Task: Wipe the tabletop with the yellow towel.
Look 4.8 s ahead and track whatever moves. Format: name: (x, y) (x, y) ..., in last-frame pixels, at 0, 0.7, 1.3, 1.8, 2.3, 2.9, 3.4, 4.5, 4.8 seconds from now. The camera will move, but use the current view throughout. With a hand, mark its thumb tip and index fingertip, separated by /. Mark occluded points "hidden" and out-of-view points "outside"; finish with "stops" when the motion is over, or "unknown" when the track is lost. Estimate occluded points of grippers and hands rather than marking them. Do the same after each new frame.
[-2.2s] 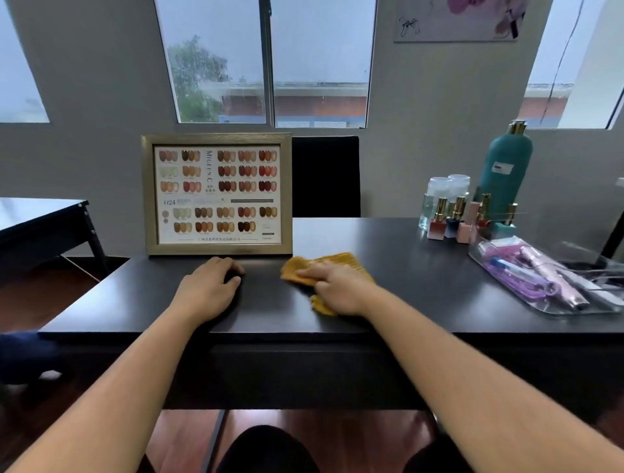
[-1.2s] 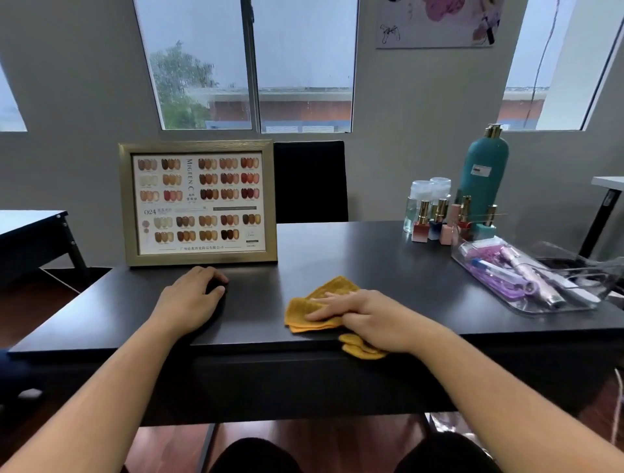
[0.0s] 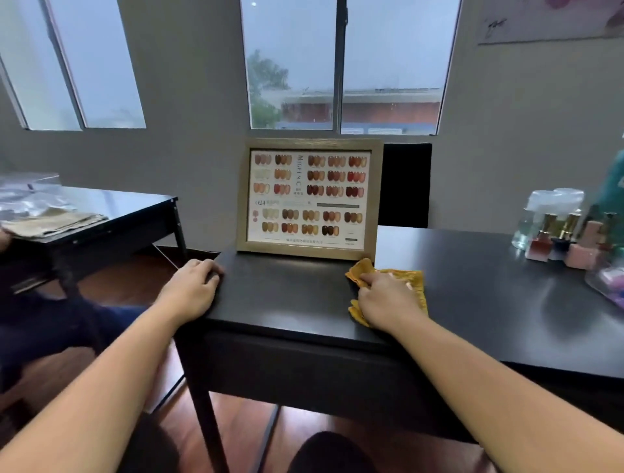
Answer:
yellow towel: (386, 291) (260, 297) (342, 307) (416, 284) (485, 275) (516, 312) (400, 295) (518, 280) (451, 295)
left hand: (216, 275)/(222, 273) (200, 274)/(212, 272) (259, 279)/(259, 272) (340, 280)/(329, 269) (348, 280)/(337, 265) (347, 281)/(336, 267) (344, 279)/(337, 267) (402, 279)/(401, 273) (383, 267)/(391, 262)
right hand: (365, 287)/(359, 277) (268, 299)/(238, 308) (351, 313)/(316, 313) (403, 284)/(382, 270) (479, 276)/(456, 267) (522, 316)/(495, 318) (392, 299)/(366, 286) (498, 281)/(482, 266) (443, 290)/(421, 275)

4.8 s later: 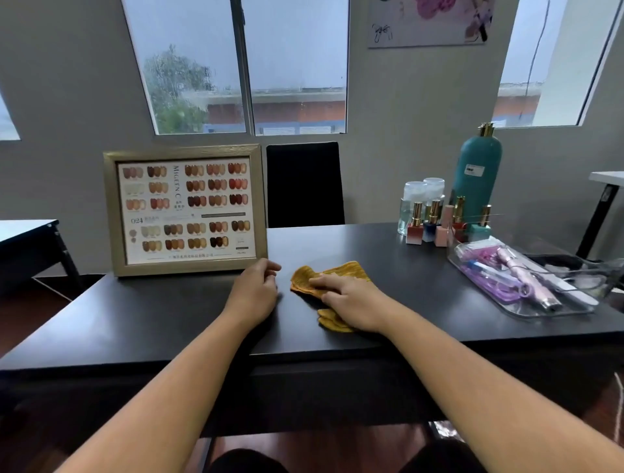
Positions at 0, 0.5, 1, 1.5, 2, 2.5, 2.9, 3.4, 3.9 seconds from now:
yellow towel: (331, 291) (345, 295) (223, 303) (247, 317) (122, 307) (71, 320) (189, 308) (151, 303) (225, 314)
left hand: (269, 273)/(280, 266) (381, 288)/(350, 269) (230, 294)/(228, 284) (251, 312)/(268, 293) (157, 306)/(154, 280) (81, 314)/(104, 291) (200, 310)/(213, 284) (166, 302)/(172, 279) (209, 287)/(199, 281)
right hand: (322, 288)/(305, 275) (393, 270)/(377, 261) (386, 274)/(370, 269) (333, 281)/(319, 277) (314, 287)/(303, 286) (313, 291)/(302, 286) (313, 291)/(302, 287) (311, 292)/(301, 287) (299, 290)/(295, 285)

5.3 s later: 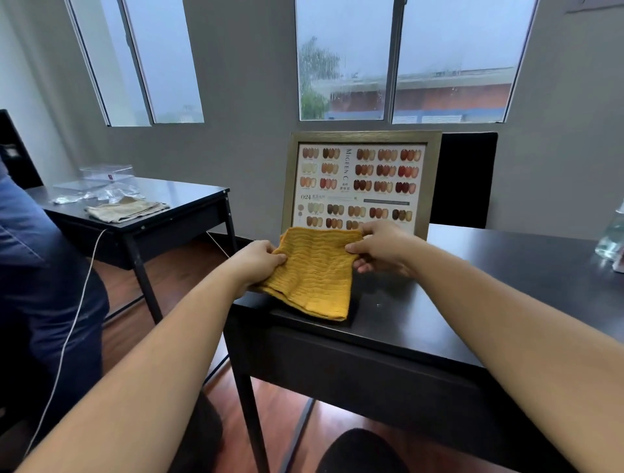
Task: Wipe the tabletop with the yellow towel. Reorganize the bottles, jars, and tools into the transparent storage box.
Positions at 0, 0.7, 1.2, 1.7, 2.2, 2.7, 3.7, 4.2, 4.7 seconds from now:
yellow towel: (312, 271) (358, 287) (363, 282) (308, 280) (306, 291) (289, 288) (299, 285) (296, 279) hidden
left hand: (286, 252)/(283, 260) (270, 273)/(263, 264) (268, 272)/(265, 260) (252, 263)/(260, 262) (296, 271)/(283, 275) (288, 263)/(282, 243) (307, 259)/(300, 243) (581, 229)/(562, 200) outside
right hand: (346, 250)/(348, 239) (315, 296)/(337, 266) (353, 290)/(336, 274) (281, 286)/(290, 266) (317, 289)/(318, 266) (299, 284)/(306, 258) (329, 272)/(336, 247) outside/(617, 216) outside

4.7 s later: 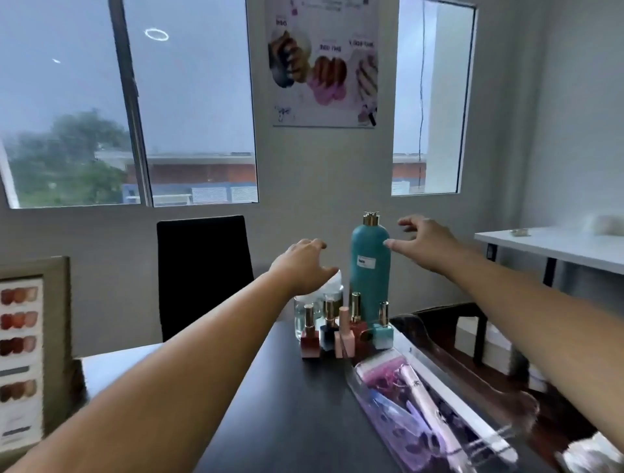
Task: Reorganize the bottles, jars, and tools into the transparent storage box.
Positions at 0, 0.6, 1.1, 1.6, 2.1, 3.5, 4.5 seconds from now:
clear pump bottle with bluish liquid: (305, 312) (305, 312) (305, 312) (305, 312) (309, 304) (313, 297) (311, 286)
teal nail polish bottle: (383, 332) (383, 332) (383, 332) (383, 332) (384, 333) (382, 313) (383, 314)
pink nail polish bottle: (344, 337) (344, 337) (344, 337) (344, 337) (344, 337) (344, 337) (351, 326)
left hand: (338, 266)/(323, 243) (341, 278)/(327, 266) (344, 276)/(339, 260) (345, 275)/(339, 250) (318, 292)/(312, 272) (330, 272)/(326, 261) (354, 297)/(354, 295)
right hand: (383, 243)/(397, 223) (359, 256)/(374, 223) (356, 251)/(370, 222) (357, 254)/(373, 223) (374, 308)/(370, 298) (371, 284)/(367, 280) (361, 295)/(354, 288)

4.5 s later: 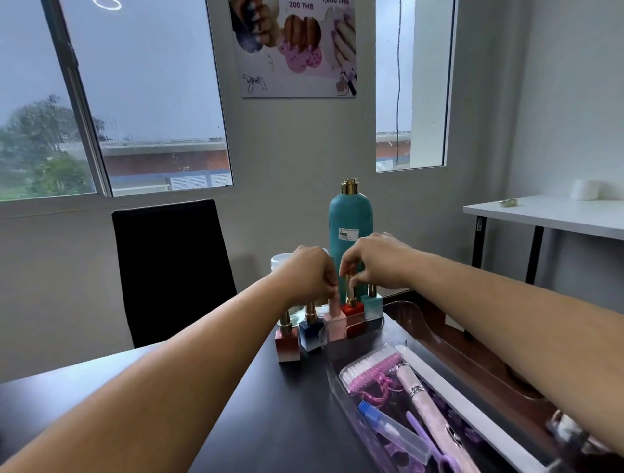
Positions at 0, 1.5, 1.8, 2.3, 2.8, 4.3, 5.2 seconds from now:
navy nail polish bottle: (312, 330) (312, 330) (312, 330) (312, 328) (316, 322) (319, 306) (319, 306)
dusty red nail polish bottle: (287, 341) (287, 341) (287, 341) (287, 340) (291, 332) hidden (293, 323)
transparent storage box: (432, 400) (432, 400) (432, 400) (432, 400) (432, 400) (432, 400) (365, 429)
left hand: (338, 286)/(338, 283) (338, 280)/(337, 274) (338, 279)/(335, 269) (294, 307)/(285, 290) (292, 299)/(290, 292) (325, 324)/(317, 312) (268, 403)/(275, 372)
right hand: (346, 282)/(337, 275) (368, 282)/(373, 278) (368, 278)/(374, 275) (306, 287)/(303, 274) (305, 291)/(302, 284) (366, 295)/(364, 278) (325, 375)/(317, 352)

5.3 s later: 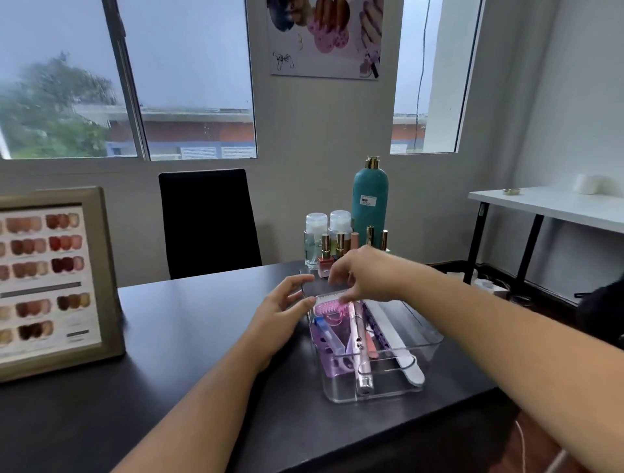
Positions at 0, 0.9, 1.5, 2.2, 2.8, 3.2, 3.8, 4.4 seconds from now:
pink nail brush: (331, 310) (328, 308) (328, 299) stops
white nail file: (394, 340) (394, 340) (394, 340) (389, 337) (394, 337) (395, 332) (397, 351) (404, 359)
purple toe separator: (378, 334) (378, 334) (378, 334) (378, 334) (371, 344) (348, 360) stops
left hand: (315, 299)/(319, 277) (315, 297)/(315, 268) (311, 295)/(308, 260) (312, 295)/(318, 268) stops
right hand: (335, 302)/(329, 286) (334, 327)/(322, 299) (337, 308)/(334, 293) (369, 310)/(379, 299) (377, 324)/(376, 309) (388, 315)/(389, 310) (390, 336)/(384, 321) (340, 340)/(359, 339)

